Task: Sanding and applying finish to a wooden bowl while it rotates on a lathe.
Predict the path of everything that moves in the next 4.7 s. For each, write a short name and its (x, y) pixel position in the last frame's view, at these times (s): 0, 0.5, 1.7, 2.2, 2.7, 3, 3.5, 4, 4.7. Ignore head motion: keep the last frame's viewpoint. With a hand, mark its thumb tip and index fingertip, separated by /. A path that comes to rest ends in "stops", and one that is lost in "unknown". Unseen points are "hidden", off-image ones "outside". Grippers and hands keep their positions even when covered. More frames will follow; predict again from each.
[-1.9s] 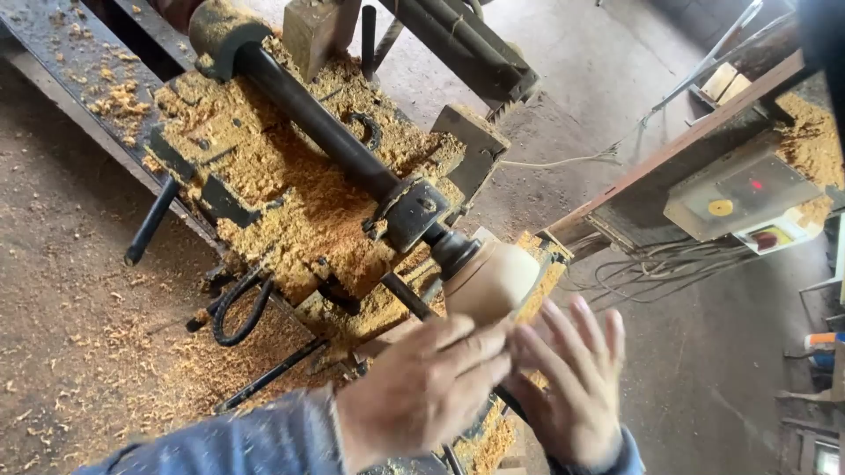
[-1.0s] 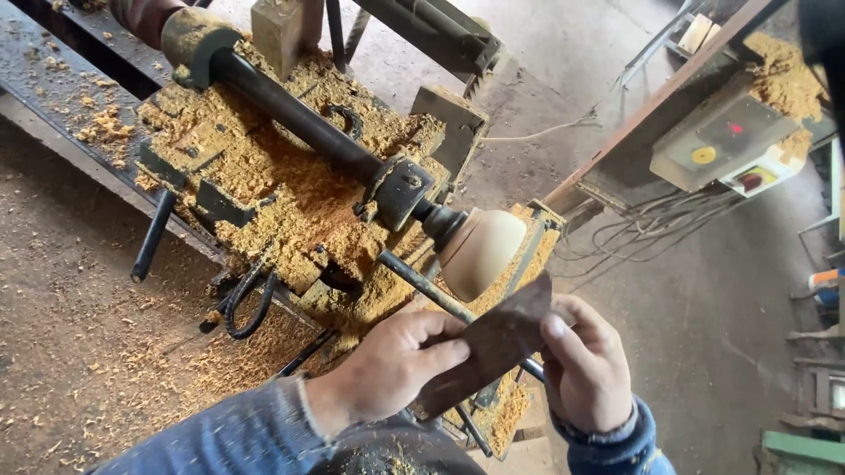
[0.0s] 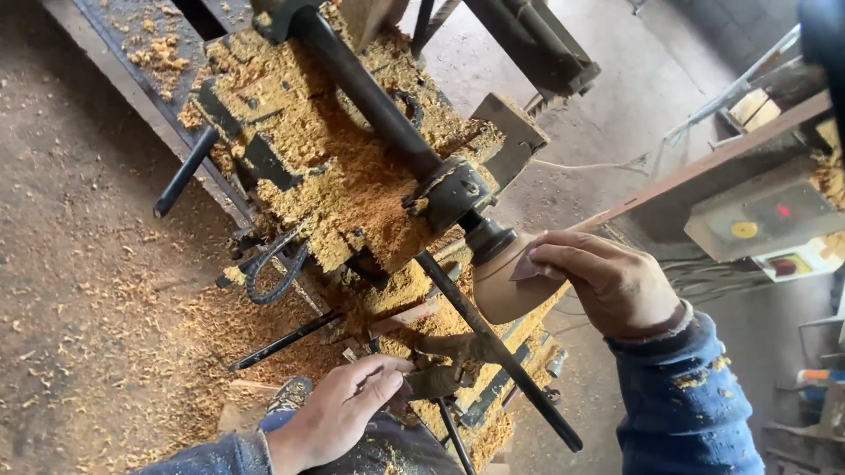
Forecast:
dark reddish-brown sandpaper strip: (531, 263) (518, 269) (581, 277) (583, 257) (577, 260) (576, 263) (546, 256) (530, 253) (565, 261)
left hand: (396, 374)/(411, 368) (375, 376)/(400, 367) (397, 380)/(404, 374) (395, 378)/(404, 370) (399, 380)/(407, 373) (398, 381)/(404, 371) (378, 386)/(391, 376) (363, 391)/(380, 376) (363, 389)/(377, 378)
right hand: (553, 262)/(532, 256) (543, 268)/(515, 254) (589, 300)/(579, 270) (594, 281)/(582, 257) (592, 279)/(580, 249) (588, 277)/(568, 252) (559, 267)/(536, 250) (546, 263)/(525, 247) (580, 293)/(563, 256)

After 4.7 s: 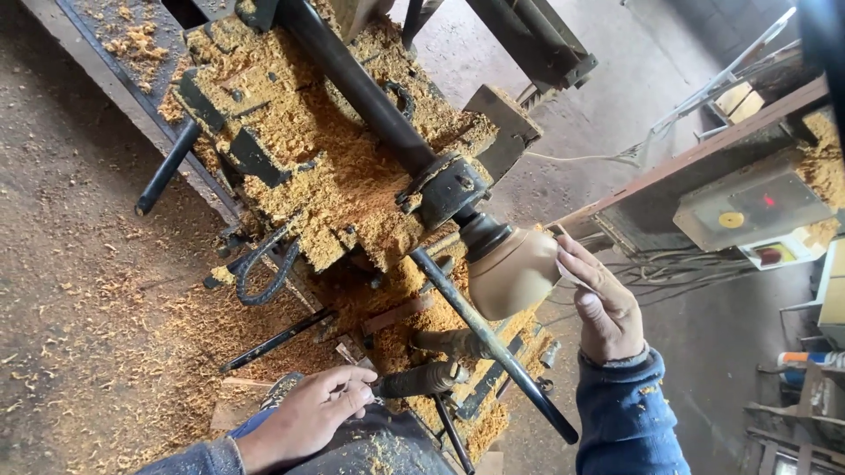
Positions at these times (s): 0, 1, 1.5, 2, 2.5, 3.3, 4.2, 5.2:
dark reddish-brown sandpaper strip: (565, 261) (569, 267) (564, 256) (548, 228) (523, 234) (455, 309) (520, 230) (521, 221)
left hand: (361, 391)/(375, 379) (382, 385)/(388, 375) (378, 384)/(384, 378) (362, 389)/(375, 383) (356, 387)/(366, 377) (454, 306)/(463, 292) (525, 256)/(493, 246) (503, 256)/(476, 250)
right hand: (581, 293)/(563, 256) (582, 294)/(567, 251) (593, 277)/(557, 249) (550, 237)/(536, 224) (531, 243)/(515, 229) (485, 333)/(494, 286) (537, 230)/(544, 221) (523, 238)/(542, 224)

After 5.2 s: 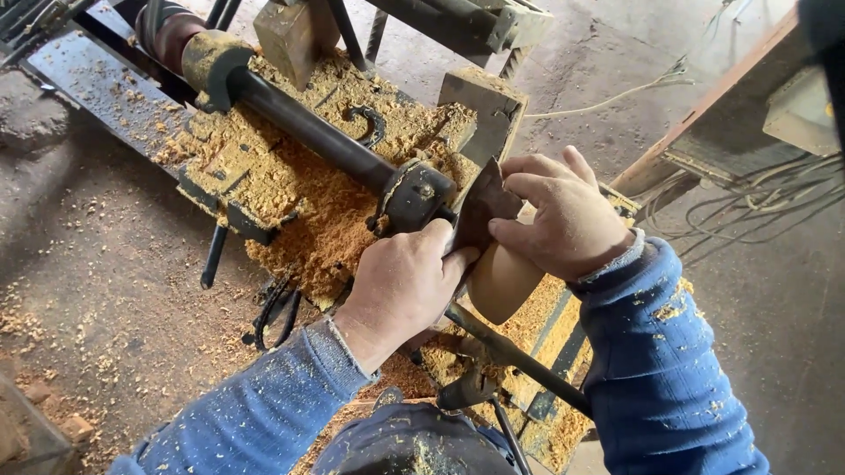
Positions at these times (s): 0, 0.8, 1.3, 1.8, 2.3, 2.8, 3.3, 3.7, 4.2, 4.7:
dark reddish-brown sandpaper strip: (481, 211) (476, 215) (477, 216) (472, 206) (475, 218) (456, 224) (436, 256) (420, 251) (398, 277) (421, 275)
left hand: (466, 255)/(438, 256) (465, 259)/(439, 258) (455, 257)/(435, 257) (449, 253)/(421, 248) (428, 275)/(429, 264) (405, 280)/(420, 252) (429, 310)/(409, 271) (430, 305)/(423, 282) (389, 288)/(419, 260) (426, 290)/(435, 268)
right hand: (489, 229)/(511, 206) (485, 232)/(503, 210) (489, 234)/(508, 215) (480, 216)/(478, 197) (483, 229)/(496, 203) (466, 226)/(481, 210) (434, 214)/(459, 245) (404, 210)/(406, 241) (563, 352)/(564, 347) (520, 405)/(543, 358)

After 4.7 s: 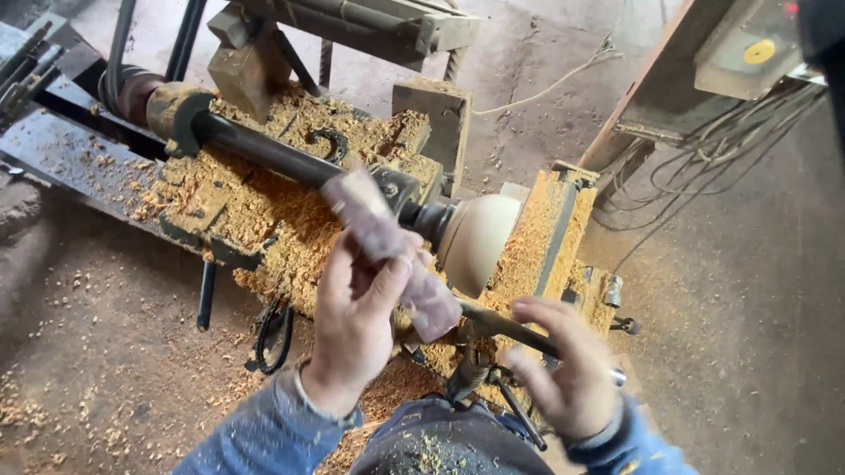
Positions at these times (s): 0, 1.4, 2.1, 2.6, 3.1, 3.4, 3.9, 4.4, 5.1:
dark reddish-brown sandpaper strip: (391, 251) (368, 419) (425, 258) (433, 253) (430, 252) (426, 250) (421, 247) stops
left hand: (396, 261)/(403, 244) (407, 441)/(413, 436) (432, 263)/(421, 242) (438, 255)/(435, 238) (435, 253)/(432, 236) (429, 252)/(427, 238) (426, 250)/(421, 237) (420, 255)/(419, 242) (416, 254)/(417, 239)
right hand: (504, 354)/(518, 310) (417, 446)/(385, 404) (542, 323)/(542, 289) (539, 324)/(539, 290) (534, 321)/(535, 287) (530, 321)/(531, 288) (523, 315)/(522, 284) (521, 314)/(519, 286) (515, 316)/(518, 284)

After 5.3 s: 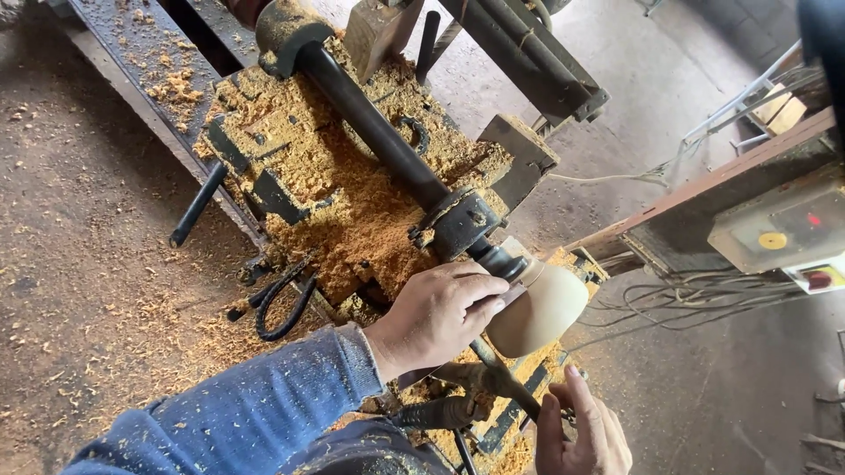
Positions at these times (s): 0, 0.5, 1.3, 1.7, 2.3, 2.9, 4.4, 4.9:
dark reddish-brown sandpaper strip: (508, 294) (508, 309) (542, 347) (539, 355) (530, 345) (523, 330) hidden (562, 277)
left hand: (503, 301)/(507, 286) (521, 315)/(534, 280) (547, 373)/(563, 340) (540, 373)/(566, 350) (534, 371)/(559, 343) (539, 350)/(548, 319) outside/(550, 426) (448, 466)/(464, 422)
right hand: (551, 393)/(573, 367) (554, 396)/(567, 369) (560, 402)/(575, 375) (537, 407)/(560, 373) (515, 396)/(548, 356) (501, 382)/(535, 336) (536, 408)/(544, 392) (595, 286)/(565, 280)

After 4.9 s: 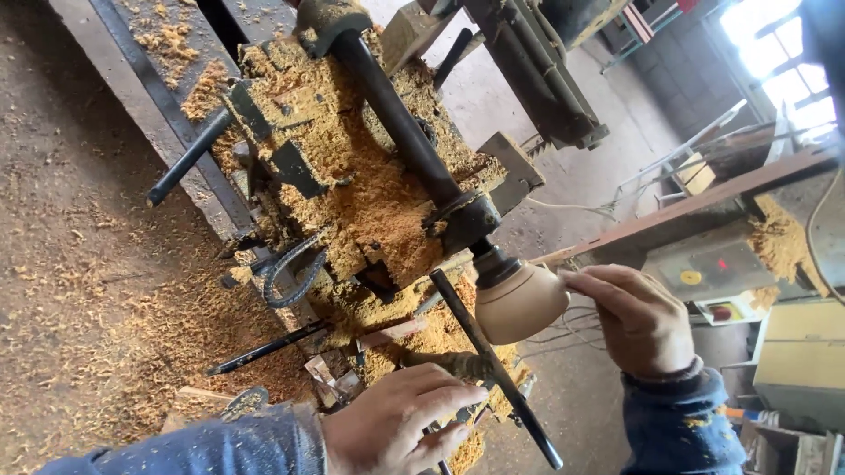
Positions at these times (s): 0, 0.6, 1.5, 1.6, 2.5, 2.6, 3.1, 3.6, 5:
dark reddish-brown sandpaper strip: (565, 276) (542, 280) (537, 282) (535, 282) (551, 289) (554, 291) (569, 298) (574, 287) (542, 284)
left hand: (463, 429)/(482, 390) (440, 427)/(460, 386) (432, 425)/(453, 386) (431, 428)/(452, 385) (433, 432)/(457, 399) (436, 430)/(459, 398) (449, 428)/(469, 400) (445, 424)/(469, 395) (418, 413)/(441, 383)
right hand: (591, 286)/(570, 279) (565, 277)/(539, 271) (564, 281)/(534, 274) (562, 282)/(532, 275) (564, 305)/(547, 289) (566, 306)/(551, 289) (574, 318)/(566, 303) (582, 311)/(576, 292) (577, 291)/(537, 273)

